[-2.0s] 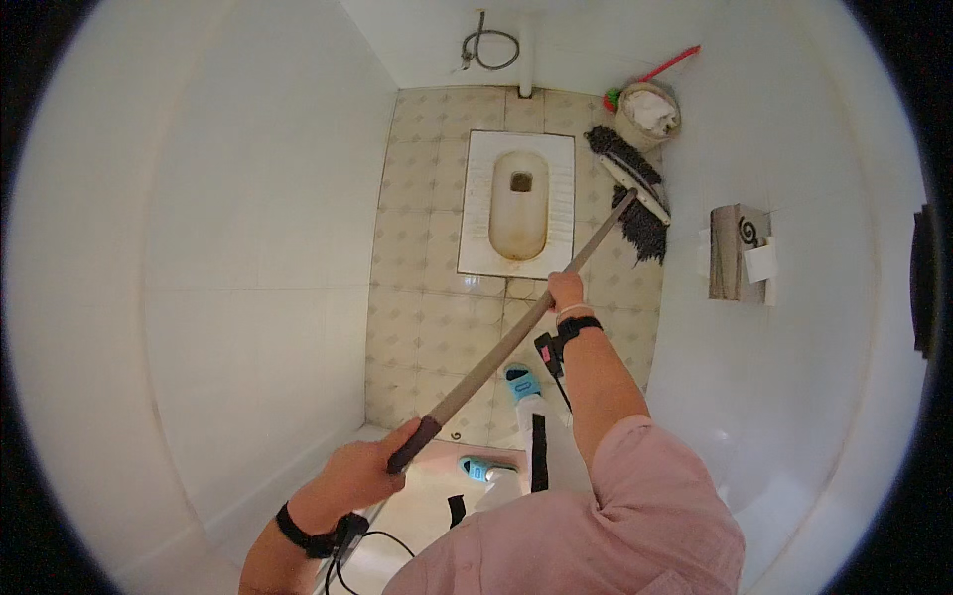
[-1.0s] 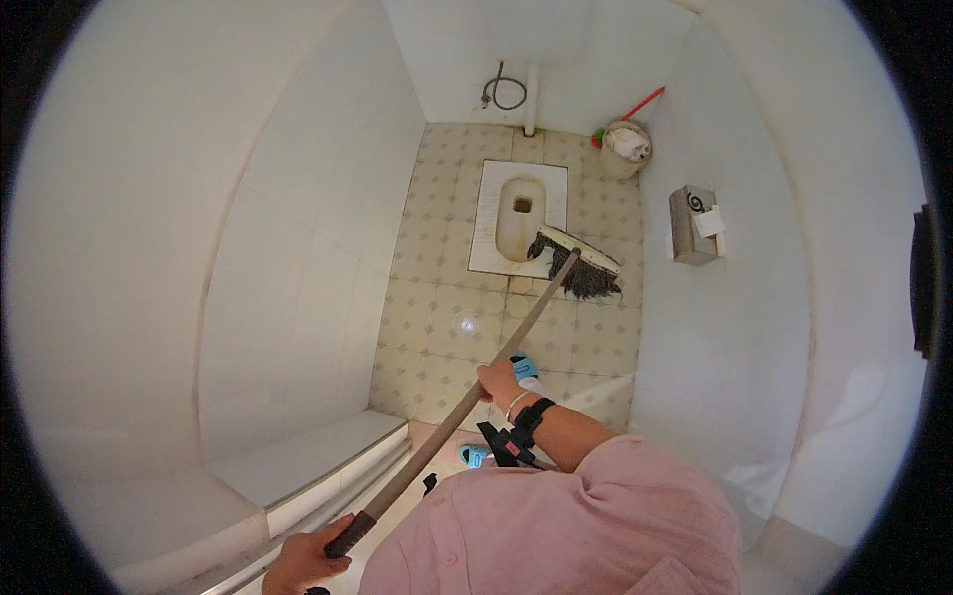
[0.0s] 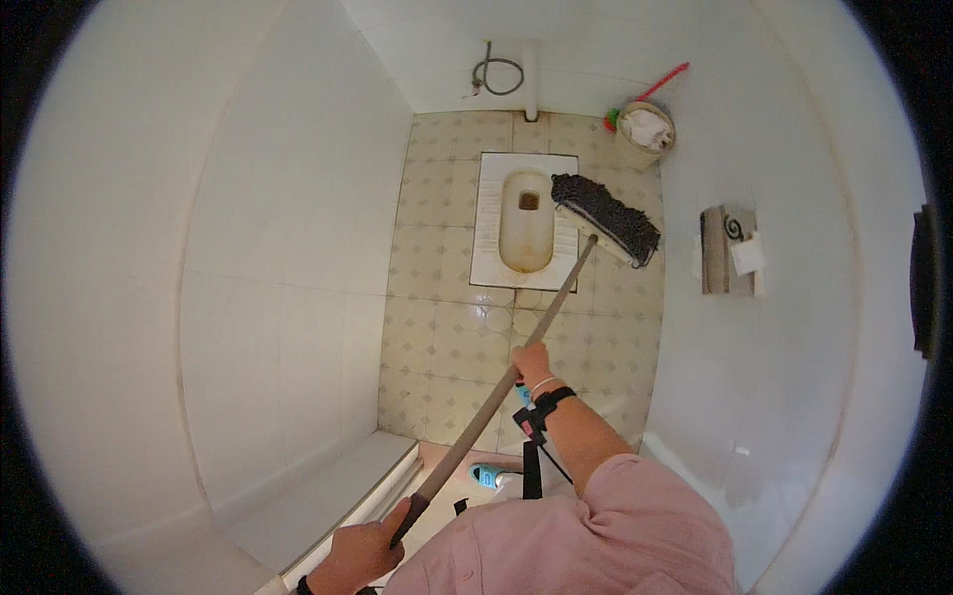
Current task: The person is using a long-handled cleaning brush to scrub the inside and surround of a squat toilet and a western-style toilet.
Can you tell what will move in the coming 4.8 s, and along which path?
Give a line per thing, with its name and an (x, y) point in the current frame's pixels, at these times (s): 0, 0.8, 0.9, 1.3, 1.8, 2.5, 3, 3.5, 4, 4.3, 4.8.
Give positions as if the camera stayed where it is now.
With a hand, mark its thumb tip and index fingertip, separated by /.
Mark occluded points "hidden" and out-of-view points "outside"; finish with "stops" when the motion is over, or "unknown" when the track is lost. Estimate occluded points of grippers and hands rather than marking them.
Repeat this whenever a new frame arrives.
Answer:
long-handled mop with dark string head: (536, 336) (448, 302) (451, 301) (426, 353) (401, 478) (382, 474) (435, 391) (462, 333) (421, 419) (428, 435) (435, 371)
left hand: (396, 543)/(404, 500) (413, 456)/(401, 415) (415, 464)/(402, 423) (395, 566)/(383, 532) outside outside (374, 581)/(368, 551) (383, 505)/(381, 465) outside/(353, 578) outside (366, 532)/(369, 491)
right hand: (510, 354)/(517, 354) (469, 271)/(476, 272) (466, 272)/(473, 269) (446, 368)/(450, 366) (402, 483)/(405, 484) (385, 465)/(392, 467) (446, 409)/(446, 405) (478, 311)/(480, 313) (447, 441)/(445, 433) (427, 453)/(436, 452) (466, 346)/(469, 342)

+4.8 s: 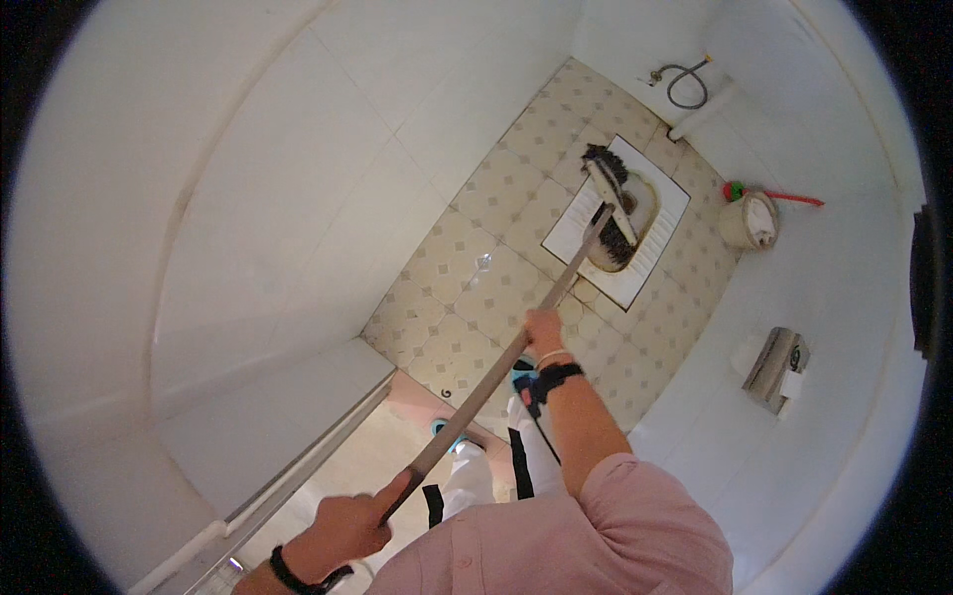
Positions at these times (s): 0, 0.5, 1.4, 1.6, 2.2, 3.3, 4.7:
long-handled mop with dark string head: (518, 344) (522, 346) (510, 424) (533, 401) (574, 357) (476, 451) (574, 308)
left hand: (385, 520)/(405, 469) (391, 533)/(404, 476) outside/(354, 559) (386, 582)/(381, 543) (477, 514)/(480, 462) outside/(279, 586) (251, 490)/(281, 452)
right hand: (530, 321)/(534, 319) (533, 314)/(537, 315) (482, 418)/(494, 419) (500, 401)/(510, 402) (580, 323)/(584, 327) (434, 446)/(450, 441) (530, 312)/(549, 311)

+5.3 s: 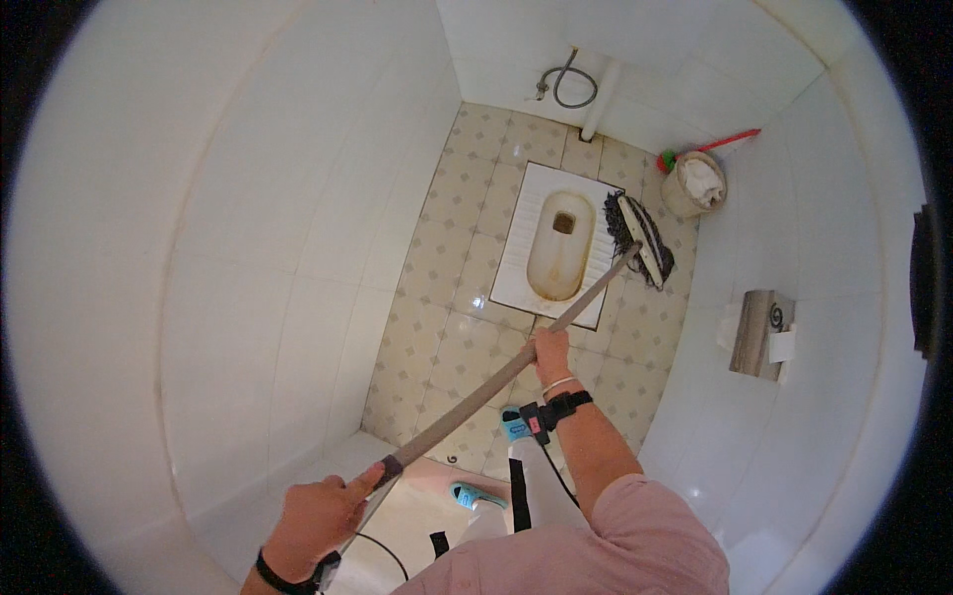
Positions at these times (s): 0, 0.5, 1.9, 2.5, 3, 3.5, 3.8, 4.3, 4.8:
long-handled mop with dark string head: (524, 357) (514, 336) outside (497, 514) (573, 477) (597, 468) (602, 500) (539, 575) outside
left hand: (365, 496)/(382, 464) (422, 530)/(415, 487) unknown
right hand: (543, 324)/(550, 325) (511, 302)/(511, 303) (369, 573)/(371, 575) (460, 479)/(460, 481) (570, 401)/(569, 403) (588, 390)/(586, 392) (589, 419)/(587, 418) (540, 495)/(543, 490) (517, 538)/(517, 539)

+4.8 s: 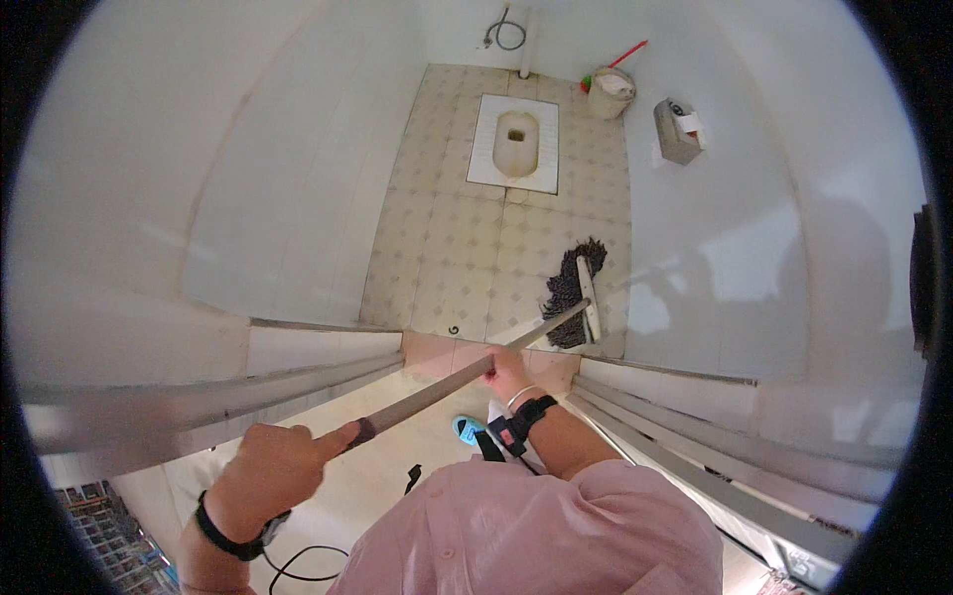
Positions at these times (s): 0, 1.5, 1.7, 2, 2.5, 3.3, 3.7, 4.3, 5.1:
long-handled mop with dark string head: (476, 367) (431, 340) (414, 355) (398, 389) (406, 456) (390, 331) (389, 329) (409, 470) (408, 374)
left hand: (311, 452)/(346, 425) (423, 496)/(398, 460) (428, 513)/(396, 482) (445, 586)/(413, 564) outside (404, 490)/(374, 452) (413, 479)/(379, 444) outside (370, 574)/(354, 534)
right hand: (491, 340)/(492, 346) (428, 328)/(433, 327) (404, 341)/(409, 338) (392, 406)/(407, 399) (400, 476)/(413, 471) (382, 311)/(390, 318) (383, 306)/(388, 312) (397, 477)/(404, 480) (392, 388)/(395, 390)

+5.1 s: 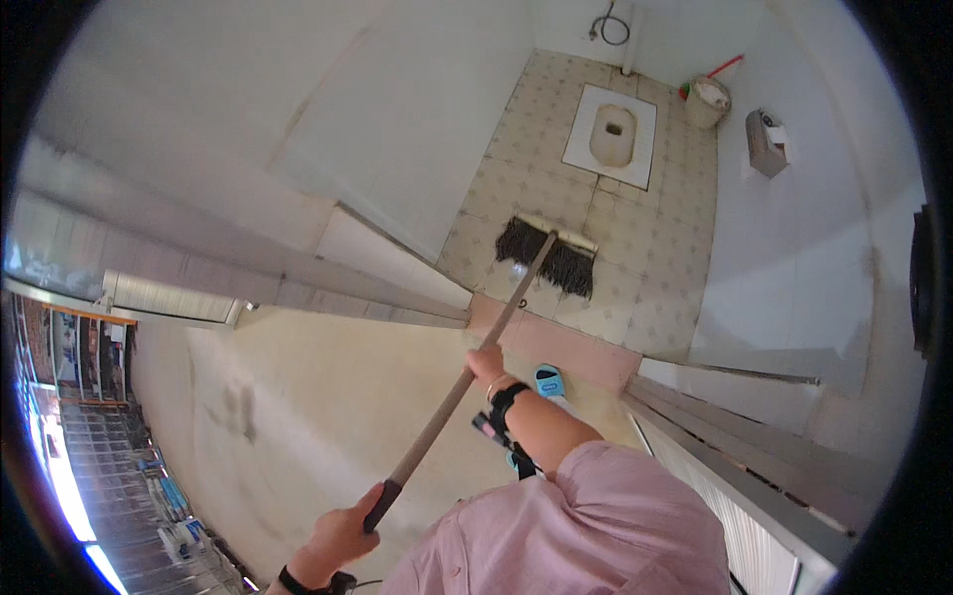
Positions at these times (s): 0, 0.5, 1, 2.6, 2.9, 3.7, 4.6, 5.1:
long-handled mop with dark string head: (493, 335) (571, 262) (622, 270) (602, 277) (595, 338) (391, 439) (457, 352) (458, 349)
left hand: (373, 528)/(375, 480) (469, 367)/(490, 315) (495, 321)/(528, 284) (483, 347)/(520, 311) (416, 431)/(461, 392) (215, 590)/(219, 557) (245, 522)/(266, 484) (293, 501)/(315, 452)
right hand: (468, 348)/(470, 350) (561, 261)/(570, 261) (597, 267)/(603, 270) (598, 279)/(605, 281) (576, 320)/(580, 326) (380, 430)/(383, 438) (446, 374)/(449, 379) (473, 339)/(473, 347)

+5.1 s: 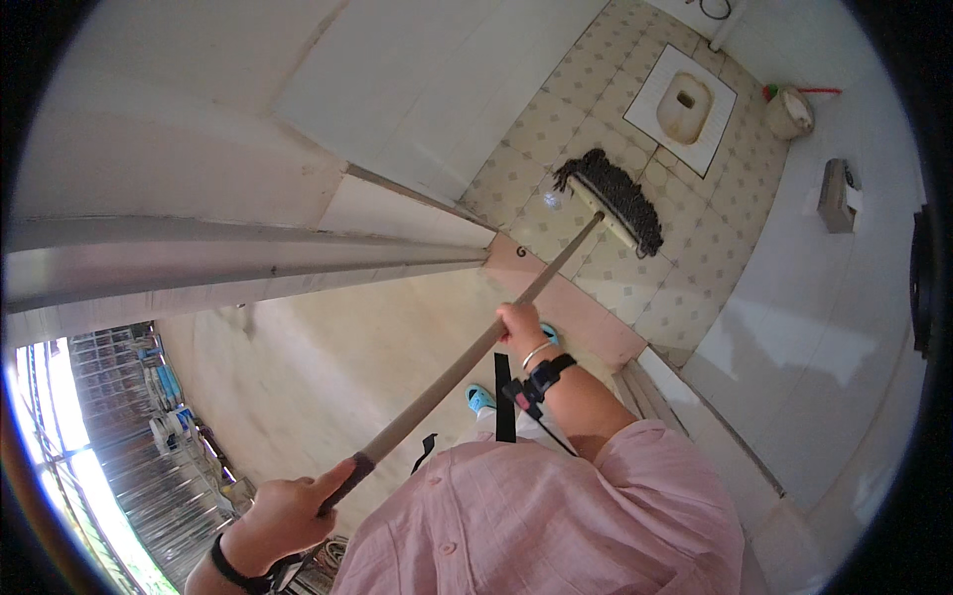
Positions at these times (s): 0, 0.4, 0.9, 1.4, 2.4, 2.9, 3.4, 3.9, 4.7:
long-handled mop with dark string head: (490, 336) (527, 285) (468, 336) (467, 285) (512, 253) (514, 268) (518, 208) (506, 266) (483, 294)
left hand: (331, 510)/(347, 460) (389, 456)/(404, 401) (303, 555)/(312, 515) (365, 486)/(356, 428) (405, 572)/(426, 561) outside unknown
right hand: (499, 302)/(499, 310) (532, 246)/(535, 257) (443, 347)/(444, 359) (464, 251)/(470, 257) (497, 229)/(506, 211) (486, 242)/(488, 232) (496, 206)/(501, 196) (504, 229)/(507, 221) (494, 242)/(497, 240)

